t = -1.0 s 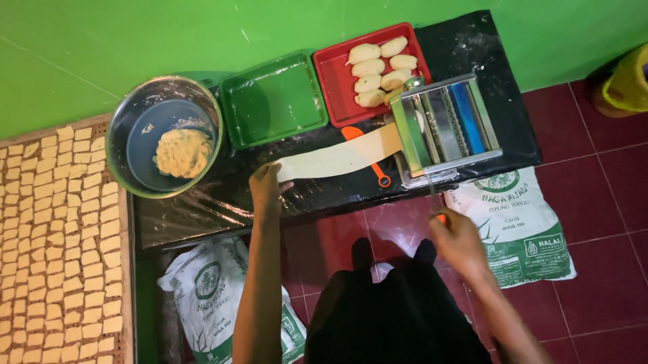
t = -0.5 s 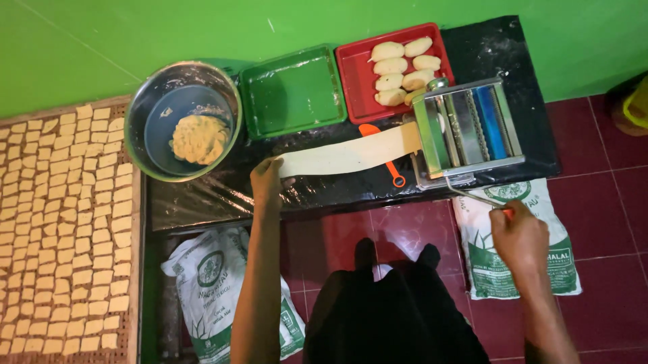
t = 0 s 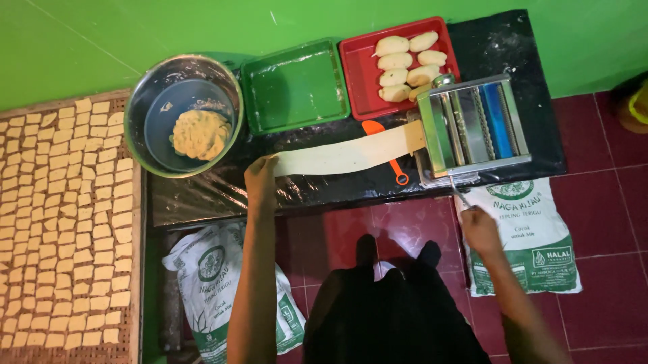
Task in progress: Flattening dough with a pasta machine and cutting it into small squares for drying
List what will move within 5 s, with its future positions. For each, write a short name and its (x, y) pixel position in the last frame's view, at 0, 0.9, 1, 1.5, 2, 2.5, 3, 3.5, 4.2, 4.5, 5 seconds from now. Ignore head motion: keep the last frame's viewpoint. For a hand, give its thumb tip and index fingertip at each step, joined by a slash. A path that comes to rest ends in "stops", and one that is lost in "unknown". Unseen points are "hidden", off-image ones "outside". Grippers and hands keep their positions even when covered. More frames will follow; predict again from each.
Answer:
pale dough sheet: (349, 156) (341, 159) (342, 159) (349, 166) (329, 162) (316, 162) (306, 167) (298, 172) stops
pasta machine crank with orange grip: (469, 208) (437, 223) stops
left hand: (277, 158)/(279, 158) (266, 172)/(267, 170) (265, 178)/(266, 172) (260, 187)/(263, 178) (276, 176)/(277, 173) (288, 156)/(300, 158) (278, 175)/(277, 168) (265, 180)/(265, 175) (254, 180)/(256, 179) (261, 181)/(257, 177) (269, 184)/(269, 178)
right hand: (465, 215)/(465, 222) (407, 154)/(403, 159) (409, 144)/(410, 148) (429, 151)/(437, 144) (384, 138)/(386, 136) (290, 165)/(288, 164) (288, 183)/(283, 179) (330, 171)/(334, 161) stops

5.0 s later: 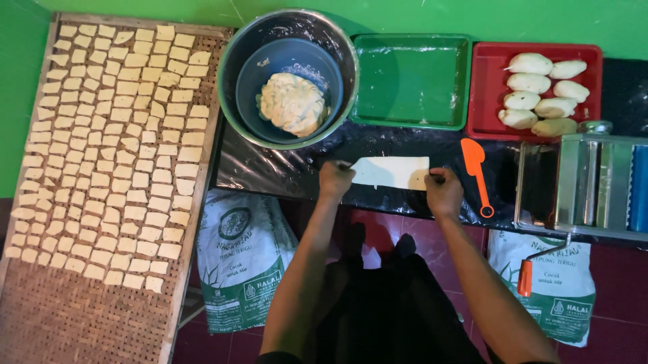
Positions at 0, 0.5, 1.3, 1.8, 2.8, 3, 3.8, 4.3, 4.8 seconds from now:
pale dough sheet: (391, 172) (396, 169) (399, 167) (386, 168) (372, 165) (373, 165) (371, 169) (362, 170) (393, 167)
left hand: (351, 173)/(350, 166) (390, 166)/(391, 158) (371, 179)/(364, 153) (376, 190)/(370, 164) (354, 169)/(353, 165) (362, 166)/(361, 163) (351, 171)/(349, 165) (401, 160)/(399, 151) (389, 168)/(385, 159)
right hand: (427, 178)/(430, 174) (414, 175)/(417, 170) (430, 165)/(437, 165) (411, 167)/(418, 161) (388, 172)/(395, 163) (390, 173)/(395, 162) (386, 178)/(391, 164) (388, 184)/(393, 167) (420, 169)/(427, 168)

